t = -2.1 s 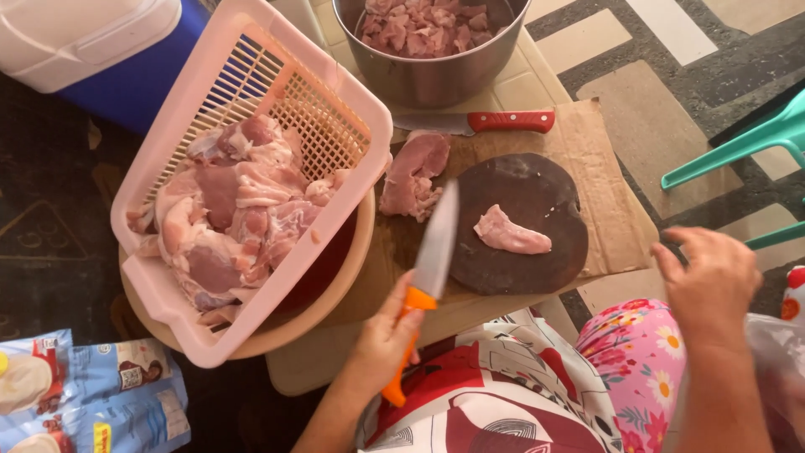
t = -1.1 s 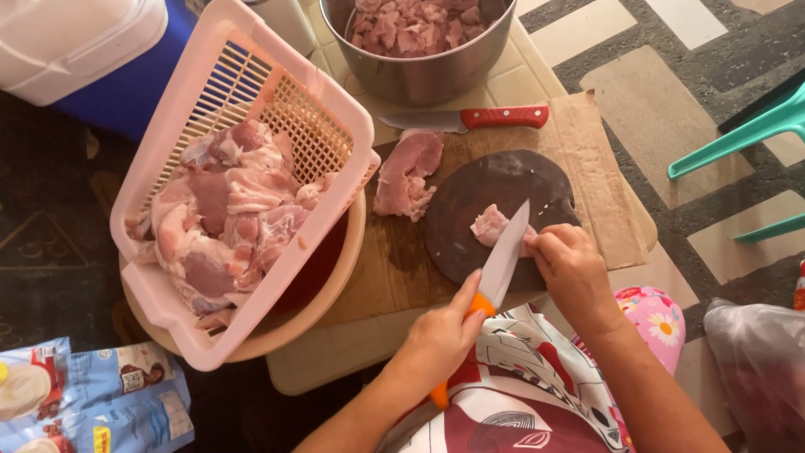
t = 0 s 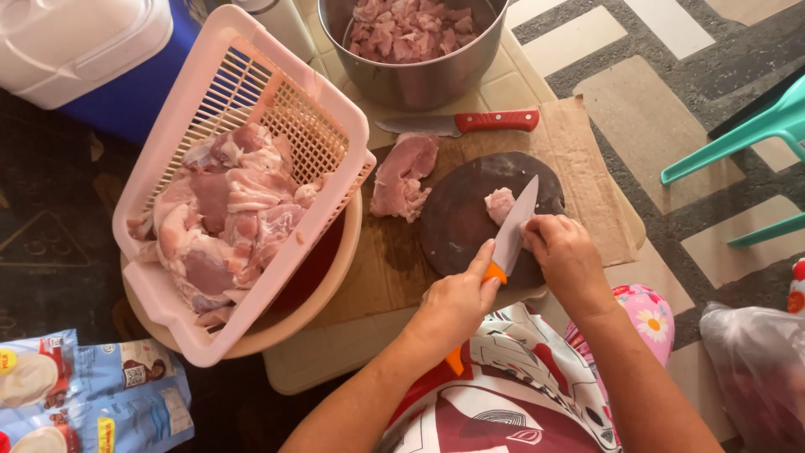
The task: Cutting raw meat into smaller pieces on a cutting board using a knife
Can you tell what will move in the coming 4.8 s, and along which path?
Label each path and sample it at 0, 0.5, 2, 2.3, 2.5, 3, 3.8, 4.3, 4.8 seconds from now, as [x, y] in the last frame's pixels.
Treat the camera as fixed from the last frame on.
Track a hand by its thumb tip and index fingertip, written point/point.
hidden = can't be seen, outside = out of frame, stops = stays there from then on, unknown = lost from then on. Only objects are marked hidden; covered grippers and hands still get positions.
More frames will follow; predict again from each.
orange-handled knife: [501, 262] [509, 270] [467, 284] [474, 278] [484, 254] [493, 251] [493, 293] [492, 302] [464, 283]
small strip of raw meat: [501, 205] [505, 209] [516, 225] [505, 212] [504, 207] [502, 206] [504, 223] [507, 224] [513, 235]
left hand: [494, 284]/[490, 244] [504, 296]/[498, 253] [459, 314]/[458, 266] [465, 303]/[466, 260] [477, 275]/[479, 235] [487, 276]/[487, 233] [484, 323]/[479, 277] [484, 332]/[481, 286] [453, 309]/[457, 266]

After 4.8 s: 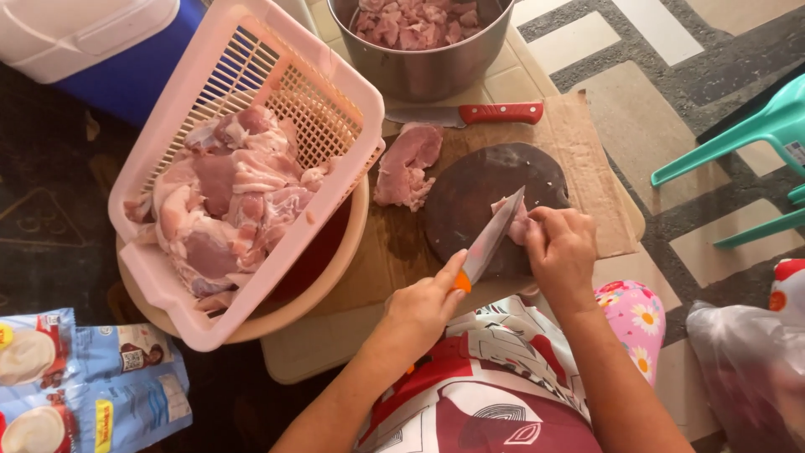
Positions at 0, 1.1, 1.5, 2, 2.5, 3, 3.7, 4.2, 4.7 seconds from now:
orange-handled knife: [470, 269] [498, 255] [510, 246] [517, 239] [485, 297] [482, 299] [489, 247] [484, 247] [457, 267]
small strip of raw meat: [518, 224] [501, 215] [506, 208] [507, 211] [502, 221] [492, 214] [495, 196] stops
small chunk of raw meat: hidden hidden hidden hidden [557, 220] [563, 196] [550, 231] [560, 233] hidden
left hand: [460, 295]/[463, 253] [494, 282]/[489, 239] [509, 273]/[500, 229] [498, 273]/[504, 230] [456, 330]/[473, 284] [469, 328]/[473, 282] [441, 290]/[477, 249] [472, 266]/[477, 234] [447, 289]/[450, 253]
right hand: [532, 223]/[530, 214] [519, 221]/[526, 223] [525, 226]/[525, 221] [532, 245]/[527, 230] [554, 211]/[562, 208] [572, 171]/[578, 166] [556, 218]/[559, 212] [580, 215]/[583, 204] outside

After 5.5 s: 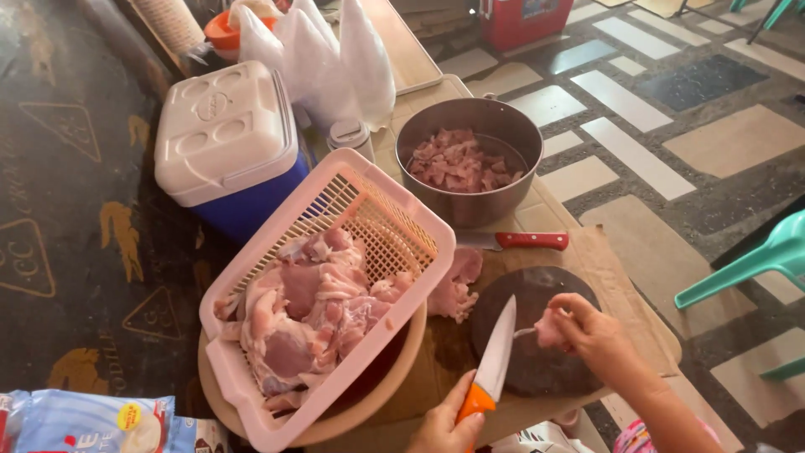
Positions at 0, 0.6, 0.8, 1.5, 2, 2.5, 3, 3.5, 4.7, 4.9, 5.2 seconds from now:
orange-handled knife: [484, 384] [524, 391] [528, 394] [541, 385] [550, 381] [566, 363] [571, 360] [520, 399] [540, 372] [550, 359] [551, 372]
small strip of raw meat: [551, 330] [571, 348] [572, 348] stops
left hand: [477, 417]/[471, 372] [512, 414]/[513, 378] [516, 416]/[517, 381] [531, 402]/[529, 366] [543, 404]/[538, 366] [561, 391]/[558, 346] [565, 386]/[562, 341] [513, 423]/[509, 380] [536, 390]/[531, 355] [549, 379]/[544, 342] [548, 393]/[544, 353]
right hand: [553, 321]/[549, 314] [578, 350]/[578, 338] [572, 359]/[571, 348] [576, 359]/[574, 352] [575, 359]/[572, 355] [577, 361]/[575, 357] [578, 371]/[584, 362] [608, 366]/[587, 344] [573, 350]/[573, 348] stops

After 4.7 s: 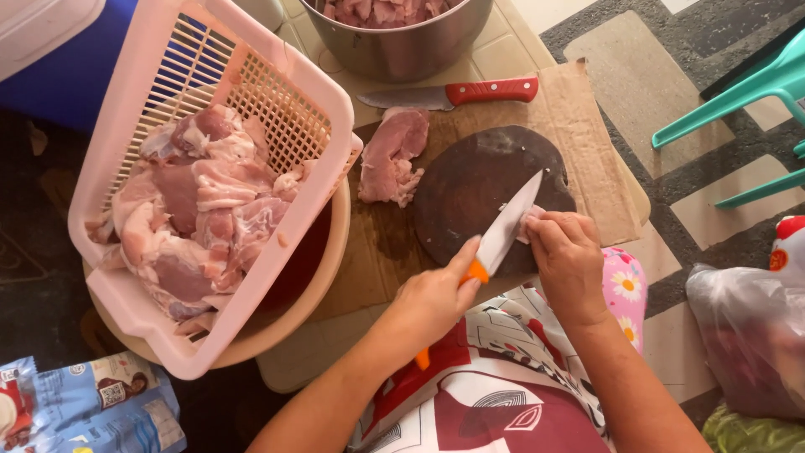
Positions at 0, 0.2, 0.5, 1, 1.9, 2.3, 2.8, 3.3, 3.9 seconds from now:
orange-handled knife: [484, 259] [496, 243] [497, 256] [499, 265] [425, 314] [424, 293] [464, 278] [472, 261] [472, 287]
small strip of raw meat: [528, 224] [530, 225] [527, 223] [523, 218] [518, 216] [509, 218] stops
left hand: [476, 282]/[477, 240] [492, 267]/[492, 223] [492, 280]/[492, 234] [492, 291]/[490, 245] [418, 342]/[414, 294] [414, 324]/[416, 275] [458, 304]/[451, 261] [467, 286]/[464, 244] [466, 316]/[461, 269]
right hand: [526, 225]/[527, 224] [528, 225]/[530, 223] [528, 227]/[528, 223] [536, 231]/[531, 226] [515, 220]/[513, 201] [512, 210]/[512, 216] [510, 219]/[508, 223] [508, 219]/[517, 218] [510, 217]/[521, 217]

